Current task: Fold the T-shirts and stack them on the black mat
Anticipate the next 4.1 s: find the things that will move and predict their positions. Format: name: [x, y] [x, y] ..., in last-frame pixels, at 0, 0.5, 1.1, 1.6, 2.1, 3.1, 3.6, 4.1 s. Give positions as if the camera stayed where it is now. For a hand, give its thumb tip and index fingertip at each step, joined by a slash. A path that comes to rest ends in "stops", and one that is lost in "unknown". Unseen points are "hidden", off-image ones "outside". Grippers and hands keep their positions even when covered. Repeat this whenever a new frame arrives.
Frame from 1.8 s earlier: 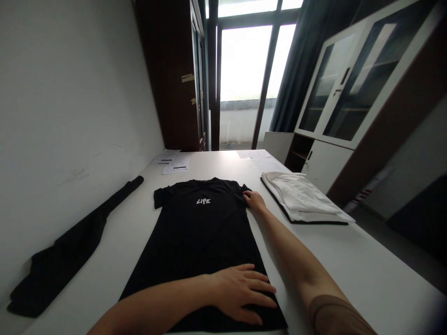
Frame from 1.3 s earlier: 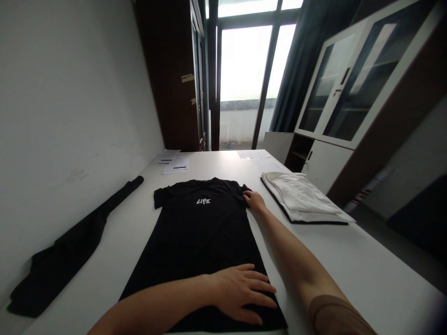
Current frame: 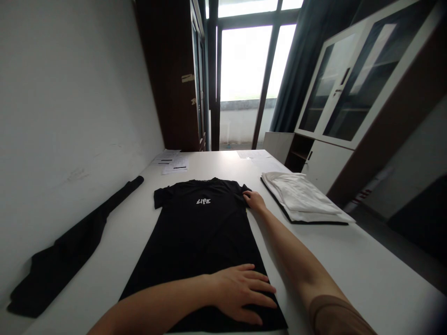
left hand: [264, 328]/[280, 309] [264, 328]/[279, 308] [265, 328]/[279, 309] [264, 329]/[279, 309] [265, 329]/[280, 308] [206, 195]/[204, 189] [203, 193]/[199, 187] [205, 187]/[201, 182]

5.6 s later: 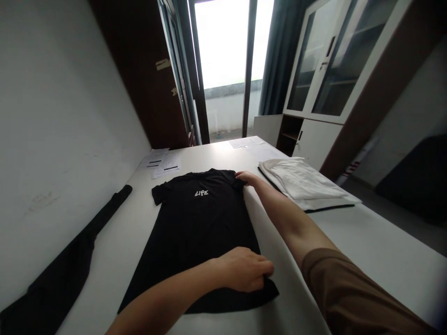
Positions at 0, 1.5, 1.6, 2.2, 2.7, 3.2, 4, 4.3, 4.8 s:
black T-shirt with white and yellow print: [201, 231] [182, 231] [183, 232] [180, 234] [183, 234] [187, 231] [190, 241] stops
left hand: [264, 283]/[268, 279] [205, 284]/[207, 283] [204, 285]/[202, 288] [209, 281]/[208, 280] [230, 315]/[224, 288] [234, 299]/[229, 291] [239, 310]/[239, 299] [239, 309]/[240, 302] [237, 305]/[237, 303]
right hand: [238, 179]/[236, 177] [183, 181]/[181, 178] [181, 184]/[180, 180] [192, 181]/[190, 181] [202, 182]/[205, 176] [202, 181]/[204, 175] [183, 196]/[185, 188] [178, 196]/[181, 191] [183, 187]/[185, 184]

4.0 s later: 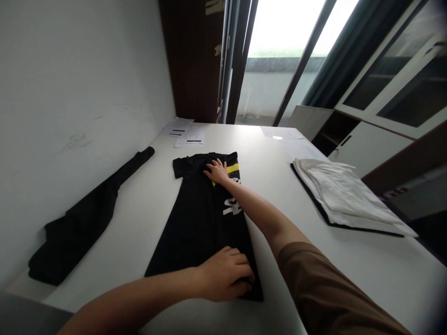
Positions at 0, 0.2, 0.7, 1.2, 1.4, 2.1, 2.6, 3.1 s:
left hand: [251, 293]/[253, 284] [251, 293]/[253, 286] [251, 289]/[250, 286] [246, 293]/[247, 288] [245, 292]/[246, 288] [248, 302]/[248, 289] [249, 302]/[252, 299] [207, 253]/[212, 242]
right hand: [204, 171]/[207, 164] [199, 170]/[203, 165] [206, 162]/[208, 160] [204, 154]/[205, 155] [201, 157]/[201, 160] [203, 167]/[205, 167] [202, 174]/[198, 167] [201, 175]/[199, 166]

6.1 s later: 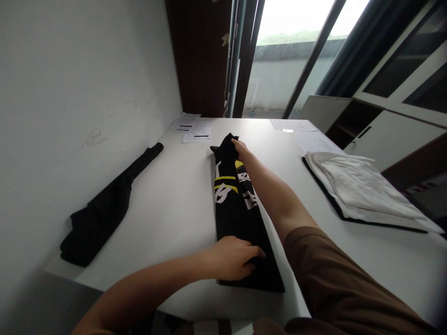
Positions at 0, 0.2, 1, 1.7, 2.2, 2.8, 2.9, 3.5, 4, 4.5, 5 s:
left hand: [254, 271]/[266, 259] [261, 271]/[271, 251] [254, 247]/[257, 248] [263, 263]/[268, 251] [263, 259]/[268, 247] [262, 257]/[267, 247] [261, 256]/[266, 247] [258, 256]/[264, 245] [227, 178]/[227, 171] [215, 156]/[214, 154] [214, 156]/[216, 152]
right hand: [230, 139]/[229, 141] [236, 151]/[236, 151] [233, 150]/[233, 150] [218, 150]/[218, 146] unknown

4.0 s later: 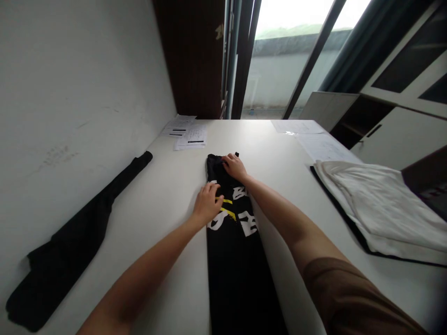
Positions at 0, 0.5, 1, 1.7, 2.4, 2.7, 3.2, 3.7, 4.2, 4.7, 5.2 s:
black T-shirt with white and yellow print: [233, 233] [233, 230] [230, 228] [228, 224] [229, 224] [231, 226] [231, 221] [232, 223] [231, 220] stops
left hand: [223, 198]/[223, 189] [209, 168]/[209, 165] [209, 167]/[210, 162] [227, 168]/[223, 160] [224, 189]/[223, 177] [235, 221]/[237, 203] [266, 326]/[283, 300] [258, 299]/[264, 295] [261, 304]/[266, 301] [260, 310]/[272, 292] [259, 315]/[276, 291]
right hand: [226, 162]/[224, 159] [237, 163]/[235, 159] [242, 160]/[238, 159] [245, 160]/[240, 158] [226, 167]/[227, 160] [225, 166]/[228, 158] [226, 164]/[230, 157] [227, 160]/[228, 158] [220, 156]/[222, 155] [217, 159]/[217, 157] [210, 171]/[211, 161]

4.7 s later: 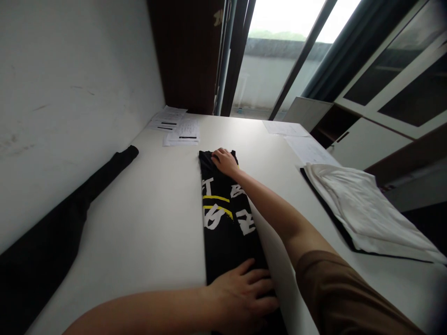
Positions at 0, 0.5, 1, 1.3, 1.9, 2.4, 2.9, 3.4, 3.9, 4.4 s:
left hand: [270, 327]/[279, 304] [271, 334]/[284, 303] outside/[284, 307] outside/[282, 307] outside/[280, 321] outside/[282, 302] outside/[286, 326] [206, 251]/[227, 246] [202, 278]/[224, 258] [199, 270]/[225, 267]
right hand: [214, 158]/[212, 156] [205, 170]/[205, 159] [208, 162]/[209, 153] [205, 208]/[198, 191] [214, 193]/[209, 179] [230, 196]/[229, 181] [240, 206]/[234, 191] [264, 290]/[247, 261] [250, 278]/[230, 258] [252, 292]/[229, 273]

